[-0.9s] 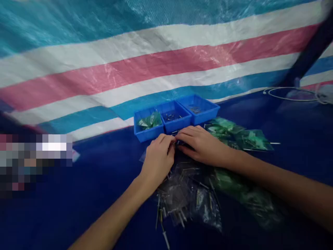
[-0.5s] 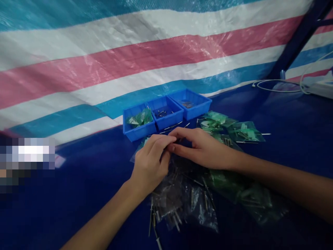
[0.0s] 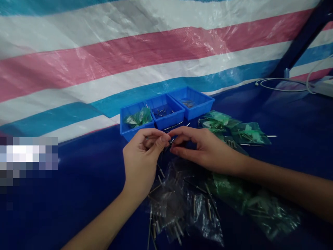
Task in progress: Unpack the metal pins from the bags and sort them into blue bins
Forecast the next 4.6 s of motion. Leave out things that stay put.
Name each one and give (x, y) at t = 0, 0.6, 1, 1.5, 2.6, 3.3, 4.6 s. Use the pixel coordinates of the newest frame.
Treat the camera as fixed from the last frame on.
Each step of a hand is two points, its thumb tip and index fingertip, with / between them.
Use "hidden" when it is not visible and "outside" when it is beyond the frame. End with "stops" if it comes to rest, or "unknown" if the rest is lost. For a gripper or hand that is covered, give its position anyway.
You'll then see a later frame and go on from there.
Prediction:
left hand: (169, 135)/(164, 136) (173, 142)/(173, 138) (165, 138)/(165, 138) (165, 138)/(168, 142) (171, 142)/(173, 150) (172, 146)/(175, 139) (173, 147)/(175, 147)
right hand: (172, 151)/(164, 143) (178, 137)/(180, 146) (177, 142)/(172, 145) (177, 136)/(180, 144) (177, 137)/(185, 149) (177, 140)/(176, 143) (175, 144)/(179, 151)

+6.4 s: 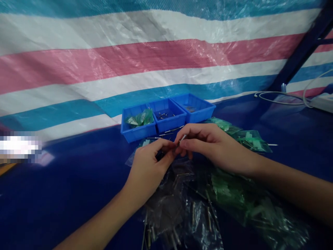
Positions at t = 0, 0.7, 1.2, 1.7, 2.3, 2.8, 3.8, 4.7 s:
thin metal pin: (181, 140) (180, 142) (191, 111) (165, 99) hidden hidden hidden hidden
left hand: (178, 149)/(182, 151) (175, 149)/(178, 151) (165, 150)/(171, 158) (168, 150)/(170, 155) (161, 144)/(168, 145) (164, 144)/(168, 141) (175, 148)/(180, 149) (169, 142)/(172, 147)
right hand: (180, 143)/(176, 147) (177, 141)/(176, 150) (195, 112)/(192, 111) (168, 97)/(173, 104) (179, 135)/(177, 137) (183, 144)/(182, 148) (183, 146)/(182, 155) (187, 139)/(183, 147)

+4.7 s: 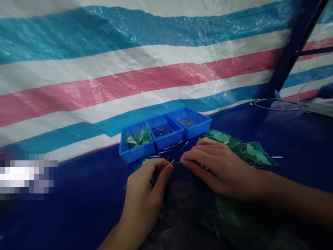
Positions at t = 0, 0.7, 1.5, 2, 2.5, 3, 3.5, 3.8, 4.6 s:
left hand: (168, 164)/(171, 169) (175, 172)/(179, 178) (175, 170)/(180, 169) (172, 164)/(173, 173) (166, 163)/(171, 162) (167, 164)/(172, 164) (166, 164)/(172, 165) stops
right hand: (185, 162)/(183, 169) (178, 171)/(176, 174) (182, 170)/(183, 173) (184, 163)/(182, 165) (186, 158)/(183, 162) (185, 161)/(183, 165) stops

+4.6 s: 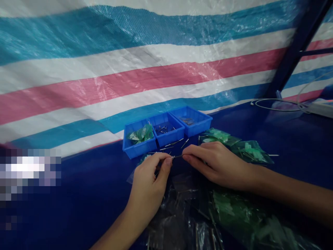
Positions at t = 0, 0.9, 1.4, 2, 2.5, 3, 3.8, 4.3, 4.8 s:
thin metal pin: (176, 156) (173, 120) hidden hidden hidden hidden hidden hidden hidden
thin metal pin: hidden hidden (173, 166) (180, 161) (180, 158) (182, 159) (182, 160) (181, 163) (184, 163)
left hand: (169, 158)/(174, 162) (164, 170)/(170, 160) (165, 169)/(173, 167) (174, 164)/(176, 166) (169, 160)/(172, 169) (171, 161)/(176, 167) (173, 165)/(180, 165) (171, 164)/(178, 167) (173, 168)/(181, 169)
right hand: (184, 157)/(182, 160) (179, 121)/(180, 125) (179, 169)/(177, 172) (186, 156)/(182, 162) (188, 155)/(185, 165) (190, 154)/(196, 169) (188, 160)/(186, 167) (189, 163)/(186, 169) (189, 159)/(184, 167)

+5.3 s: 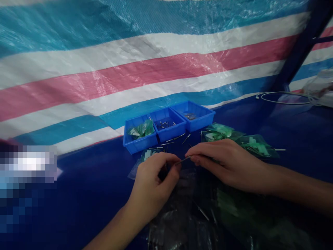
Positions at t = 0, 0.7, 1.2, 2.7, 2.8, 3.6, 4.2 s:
thin metal pin: (184, 160) (184, 159) (184, 165) (172, 109) hidden hidden hidden
thin metal pin: (186, 139) (186, 139) (186, 139) (186, 139) (186, 139) (187, 139) (184, 165)
left hand: (175, 164)/(182, 165) (178, 164)/(181, 166) (180, 166)/(183, 168) (169, 159)/(171, 152) (168, 159)/(170, 152) (170, 161)/(175, 158) (184, 171)/(183, 166)
right hand: (191, 157)/(183, 163) (191, 156)/(182, 162) (188, 163)/(184, 169) (176, 107)/(175, 108) (172, 114)/(166, 111) (195, 142)/(193, 143) (188, 162)/(187, 167)

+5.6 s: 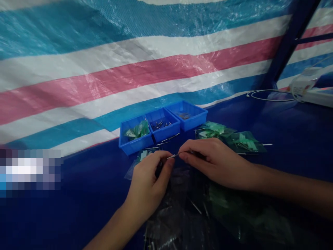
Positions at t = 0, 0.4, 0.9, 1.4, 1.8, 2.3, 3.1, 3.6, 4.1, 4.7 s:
thin metal pin: (174, 156) (172, 157) (174, 153) (174, 157) (174, 158) (173, 158) (176, 161) (174, 163) (170, 147) (179, 123)
left hand: (170, 160)/(173, 161) (171, 159)/(174, 159) (168, 158)/(171, 158) (167, 162)/(172, 164) (166, 163)/(170, 167) (171, 161)/(173, 165) (170, 157)/(171, 175) (168, 158)/(169, 177) (155, 150)/(161, 174) (161, 152)/(162, 175)
right hand: (180, 154)/(180, 163) (180, 154)/(187, 170) (181, 152)/(181, 157) (183, 154)/(181, 159) (181, 155)/(182, 161) (179, 152)/(187, 164) (178, 164)/(181, 168) (177, 166)/(181, 171) (180, 146)/(183, 156) (179, 126)/(180, 129)

